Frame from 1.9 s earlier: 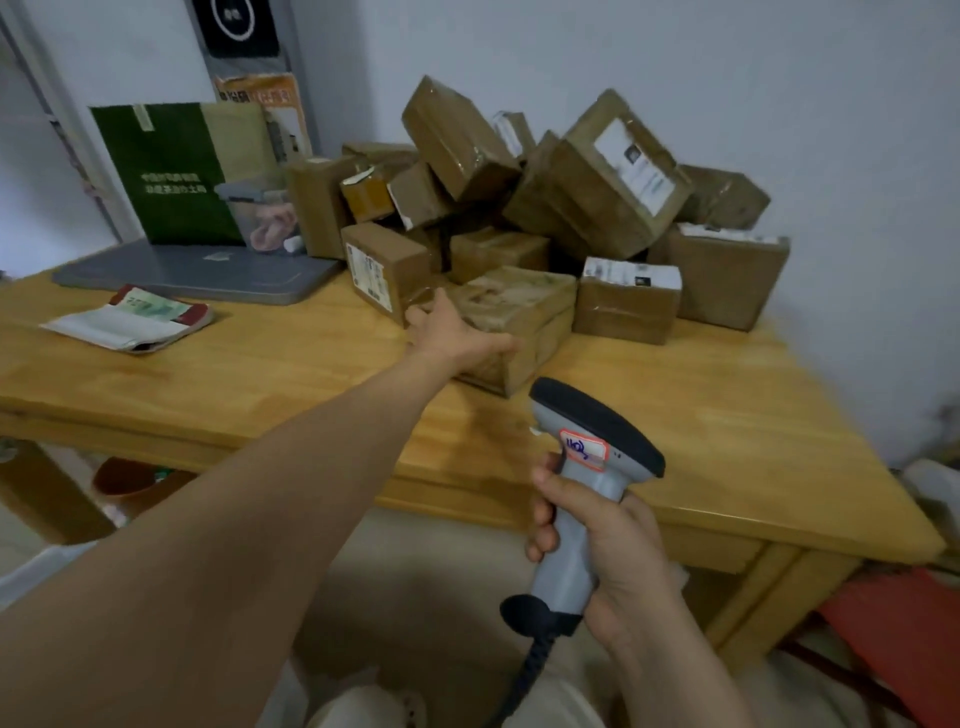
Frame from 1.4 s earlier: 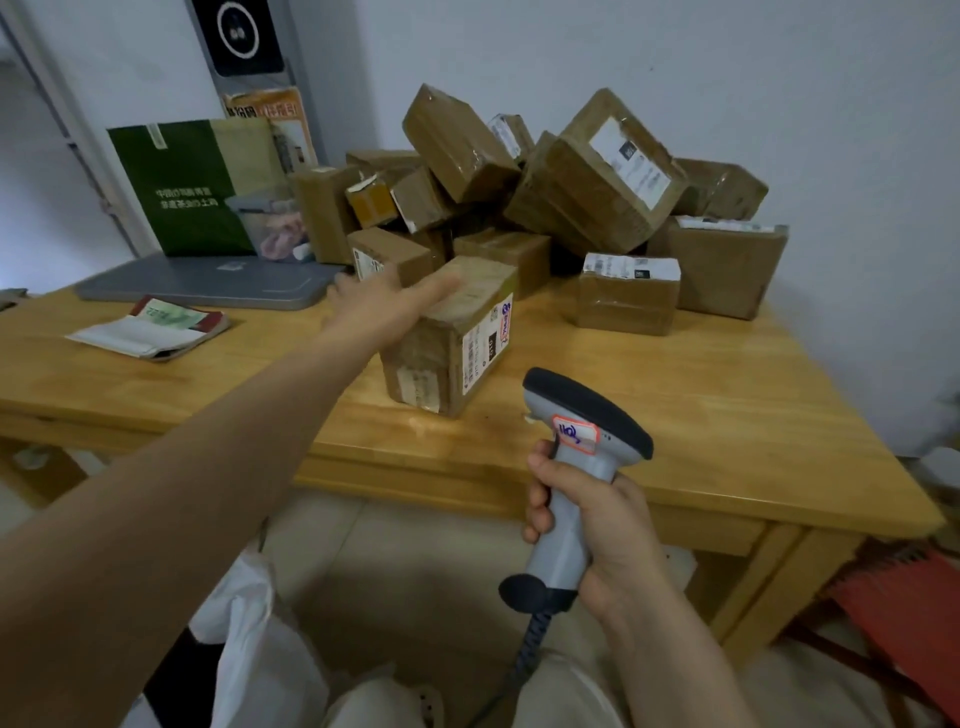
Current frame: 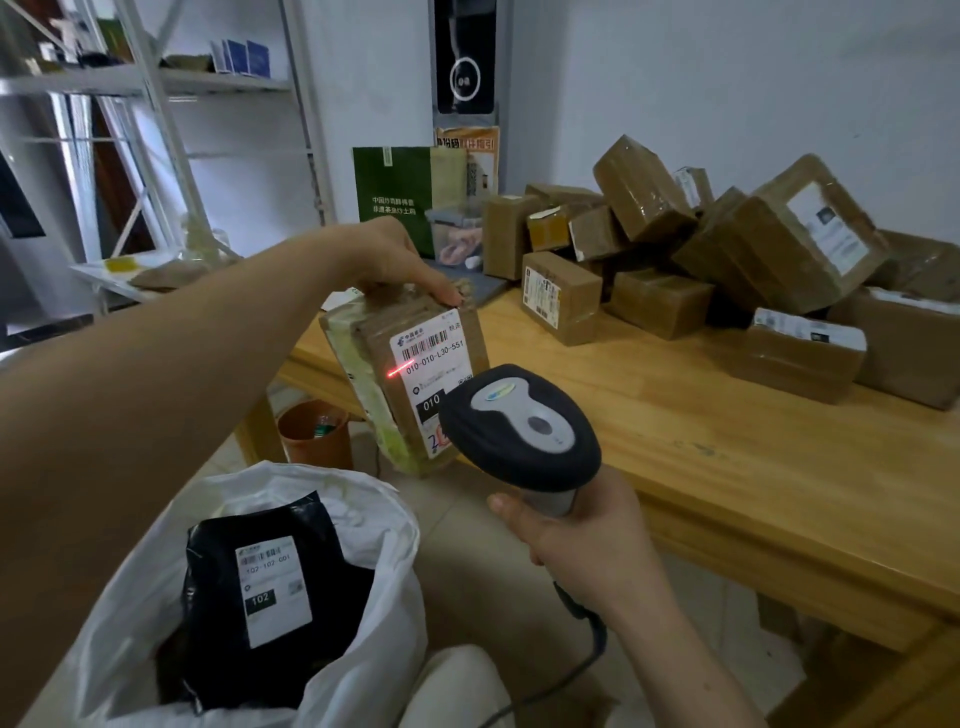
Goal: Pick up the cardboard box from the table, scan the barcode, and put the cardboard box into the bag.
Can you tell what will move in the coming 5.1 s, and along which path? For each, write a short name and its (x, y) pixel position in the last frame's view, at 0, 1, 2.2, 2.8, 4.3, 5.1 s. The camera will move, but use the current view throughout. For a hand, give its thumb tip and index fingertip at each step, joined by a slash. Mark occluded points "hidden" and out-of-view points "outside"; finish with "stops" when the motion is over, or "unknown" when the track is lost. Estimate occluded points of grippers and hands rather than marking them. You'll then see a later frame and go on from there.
grey handheld barcode scanner: (533, 458) (497, 472) (362, 541) (530, 430) (639, 444) (650, 411)
cardboard package with yellowish tape: (408, 375) (329, 414) (159, 579) (148, 559) stops
small cardboard box with wide label: (561, 296) (561, 296) (561, 296) (561, 296) (533, 276) (505, 295)
left hand: (459, 295)/(428, 289) (387, 332)/(353, 318) (149, 611)/(115, 610) (446, 391)/(428, 348) (491, 267)/(469, 266) (454, 299)/(439, 292)
right hand: (486, 493)/(509, 470) (441, 505)/(462, 499) (327, 569)/(332, 562) (487, 428)/(490, 433) (576, 449)/(590, 442) (578, 406)/(600, 413)

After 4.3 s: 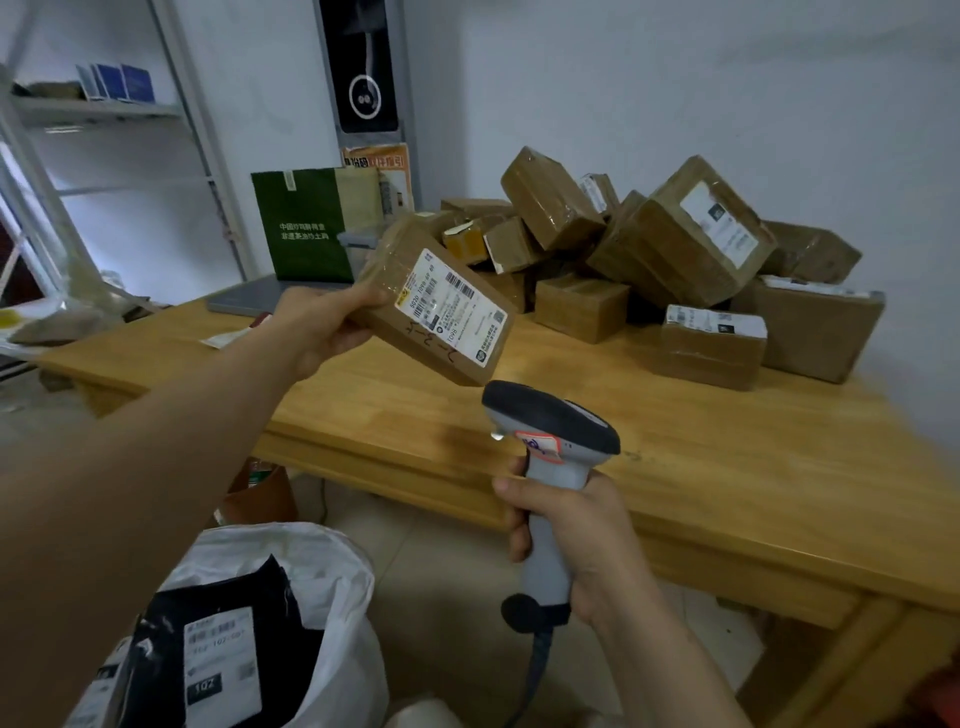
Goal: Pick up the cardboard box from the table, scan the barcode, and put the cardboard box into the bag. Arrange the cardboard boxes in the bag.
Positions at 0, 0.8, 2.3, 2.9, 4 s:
grey handheld barcode scanner: (552, 473) (553, 442) (351, 613) (306, 533) (229, 525)
small cardboard box with wide label: (438, 300) (410, 324) (162, 633) (252, 622) outside
white woven sack: (262, 630) (262, 630) (262, 630) (59, 684) outside
left hand: (388, 296)/(365, 297) (352, 335)/(339, 327) (146, 637)/(127, 639) (238, 614)/(214, 639) outside
right hand: (489, 488)/(503, 478) (480, 445)/(502, 450) (311, 642)/(328, 627) (272, 570)/(281, 534) (176, 573)/(227, 535)

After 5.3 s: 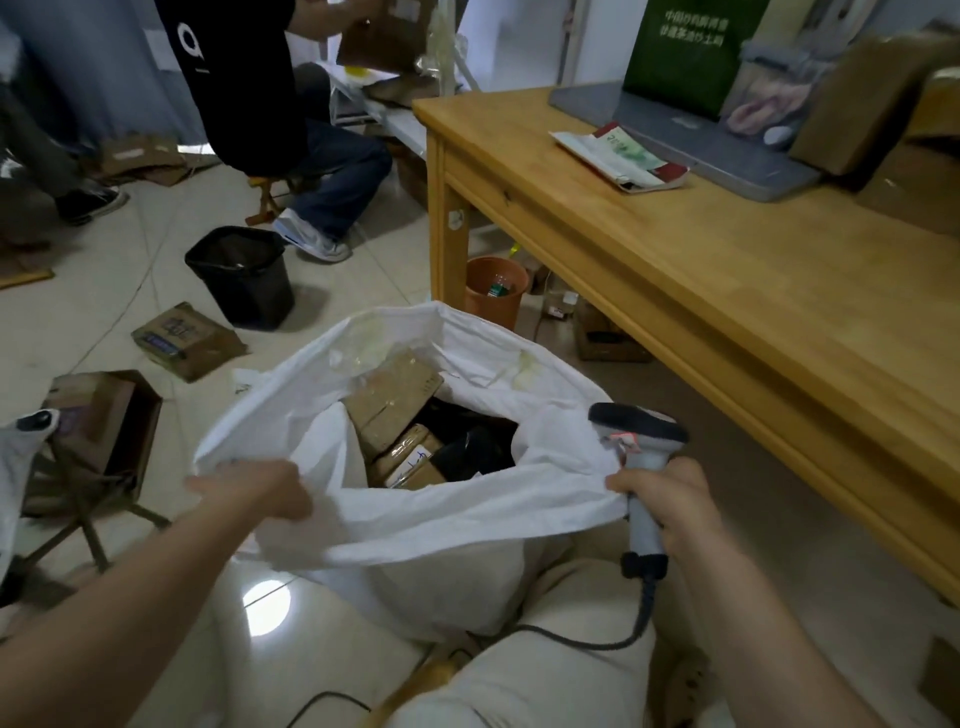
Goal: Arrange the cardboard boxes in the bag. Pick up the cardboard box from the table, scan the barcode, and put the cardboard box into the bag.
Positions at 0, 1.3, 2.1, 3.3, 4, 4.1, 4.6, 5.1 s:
grey handheld barcode scanner: (642, 465) (545, 412) (568, 309) (540, 411) (600, 423) (637, 431) outside outside
cardboard package with yellowish tape: (390, 398) (390, 398) (390, 398) (335, 411) hidden hidden hidden hidden
white woven sack: (420, 473) (433, 459) (417, 421) (376, 458) (395, 479) (413, 480) (413, 485) (462, 393)
left hand: (316, 507)/(279, 487) (350, 445)/(325, 442) (317, 359)/(293, 358) (410, 428)/(386, 397) (463, 409)/(431, 425) (524, 415)/(477, 431) (609, 463)/(567, 371) outside/(930, 165)
right hand: (608, 488)/(621, 476) (542, 446)/(553, 438) (539, 341)/(569, 329) (517, 447)/(525, 429) (556, 424)/(569, 427) (588, 423)/(599, 429) outside/(906, 429) outside

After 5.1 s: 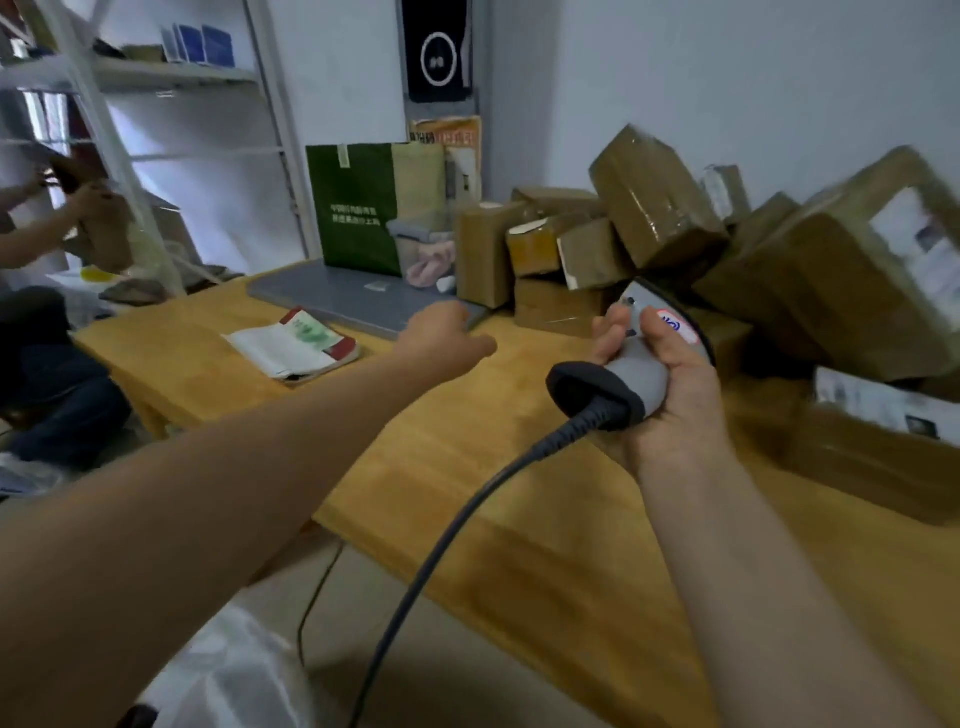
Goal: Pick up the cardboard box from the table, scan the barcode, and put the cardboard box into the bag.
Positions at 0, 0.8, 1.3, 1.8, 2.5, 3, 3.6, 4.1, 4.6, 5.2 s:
grey handheld barcode scanner: (638, 360) outside (839, 293) (640, 440) (584, 445) (558, 356) (464, 361) (366, 423) (511, 395) outside
cardboard box with red-edged sticker: (655, 203) (687, 152) (666, 285) (516, 448) (431, 479) (375, 432) (298, 488) outside (65, 717) (65, 717)
small cardboard box with white label: (878, 443) (878, 443) (878, 443) (878, 443) (878, 443) (878, 443) (878, 443) (878, 443) (878, 443) (916, 406)
left hand: (495, 338)/(480, 328) (689, 189)/(639, 231) (614, 318)/(616, 360) (524, 447)/(458, 454) (388, 502)/(378, 524) (362, 460)/(308, 458) (268, 541)/(210, 538) outside (282, 503)/(236, 517) (884, 436)/(835, 388)
right hand: (631, 307)/(595, 309) outside/(887, 154) (771, 268)/(745, 309) (578, 476)/(595, 463) (505, 429)/(512, 474) (488, 412)/(529, 408) (389, 429)/(434, 416) (306, 482)/(314, 464) (452, 438)/(458, 420) outside

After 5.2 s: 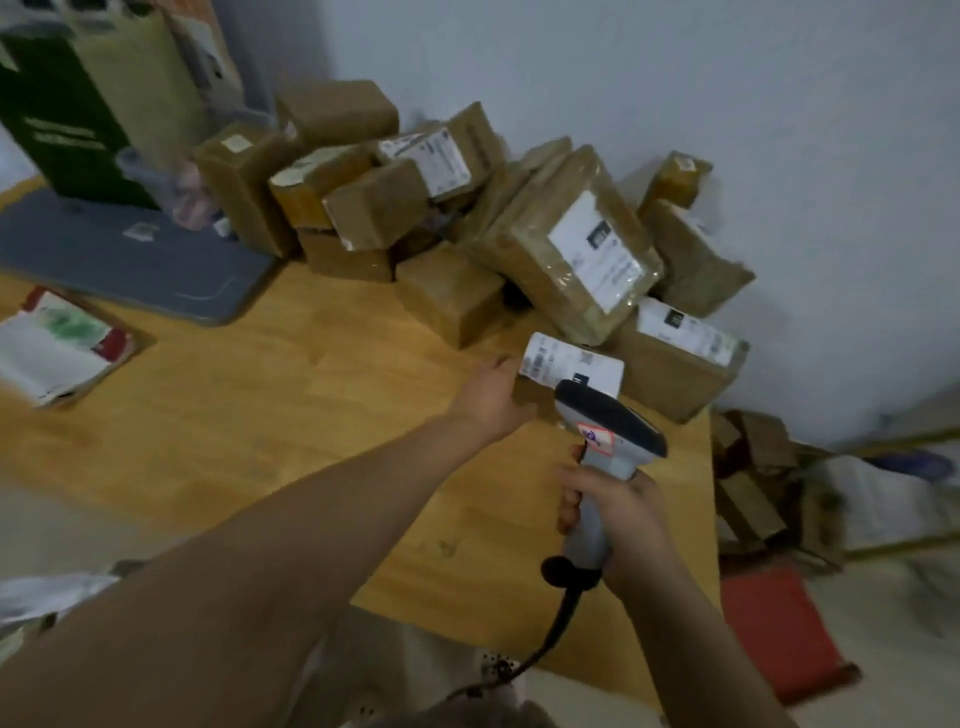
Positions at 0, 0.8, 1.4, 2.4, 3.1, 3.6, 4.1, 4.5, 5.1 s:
grey handheld barcode scanner: (602, 465) (571, 491) (464, 490) (282, 482) (163, 552) (285, 472) (566, 447) (515, 443) (423, 459)
small cardboard box with white label: (567, 378) (424, 466) (391, 458) (179, 451) outside outside hidden hidden hidden
large taped cardboard box with label: (579, 248) (579, 248) (579, 248) (579, 248) (579, 248) (579, 248) (524, 360) (388, 398) (295, 425)
left hand: (538, 410)/(527, 362) (366, 473)/(408, 458) (368, 486)/(358, 469) (190, 499)/(120, 501) outside (169, 496)/(121, 493) (472, 393)/(480, 294) (350, 375)/(322, 330) (263, 441)/(200, 415)
right hand: (552, 473)/(562, 467) (532, 508)/(542, 506) (428, 522)/(438, 515) (243, 529)/(261, 536) (123, 603)/(137, 596) (246, 505)/(255, 505) (518, 456)/(532, 468) (467, 463)/(479, 454) (372, 464)/(398, 468)

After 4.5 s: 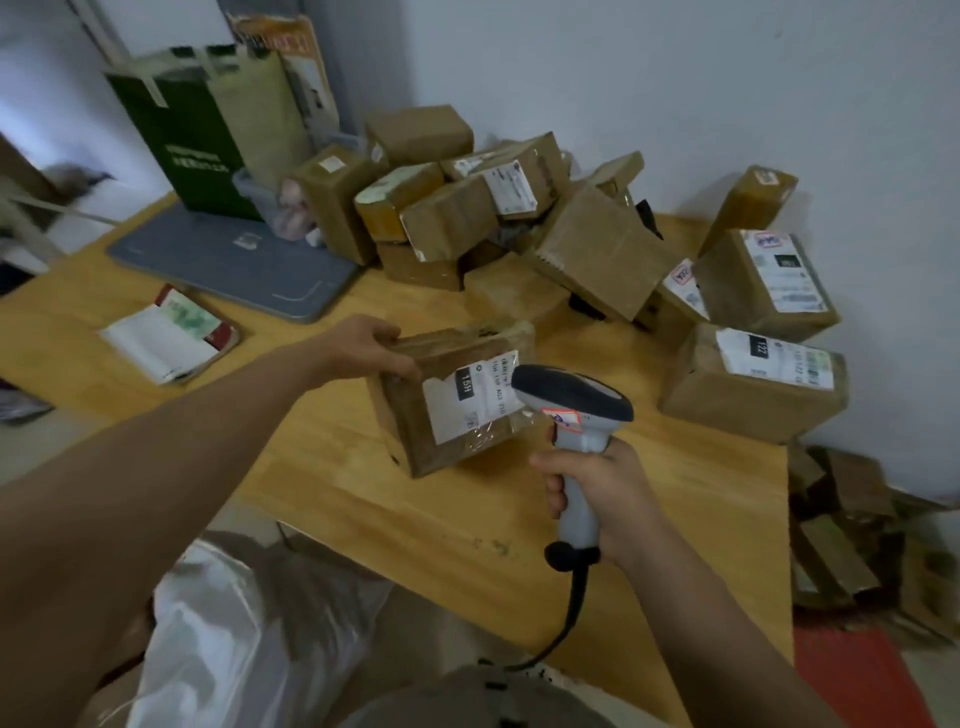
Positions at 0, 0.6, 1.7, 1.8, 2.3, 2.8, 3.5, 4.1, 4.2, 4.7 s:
grey handheld barcode scanner: (576, 446) (486, 452) (432, 449) (386, 460) (262, 515) (253, 515) (510, 418) (669, 397) (672, 401) (647, 416)
large taped cardboard box with label: (454, 396) (376, 410) (219, 420) (97, 471) outside (108, 652) (160, 576) stops
plain brown taped cardboard box: (603, 251) (603, 251) (603, 251) (603, 251) (603, 251) (603, 251) (603, 251) (627, 258) (625, 260) (486, 393)
left hand: (423, 371)/(400, 330) (343, 424)/(292, 398) (167, 456)/(152, 467) (55, 504)/(56, 523) outside (82, 716)/(82, 725) (415, 392)/(391, 353) (584, 251)/(637, 194) (573, 258)/(634, 197) (434, 438)/(473, 348)
right hand: (528, 461)/(540, 453) (439, 453)/(463, 459) (386, 453)/(398, 454) (343, 468)/(355, 470) (222, 535)/(233, 531) (222, 531)/(227, 527) (473, 416)/(479, 417) (622, 391)/(628, 388) (628, 394)/(632, 392) (601, 414)/(612, 411)

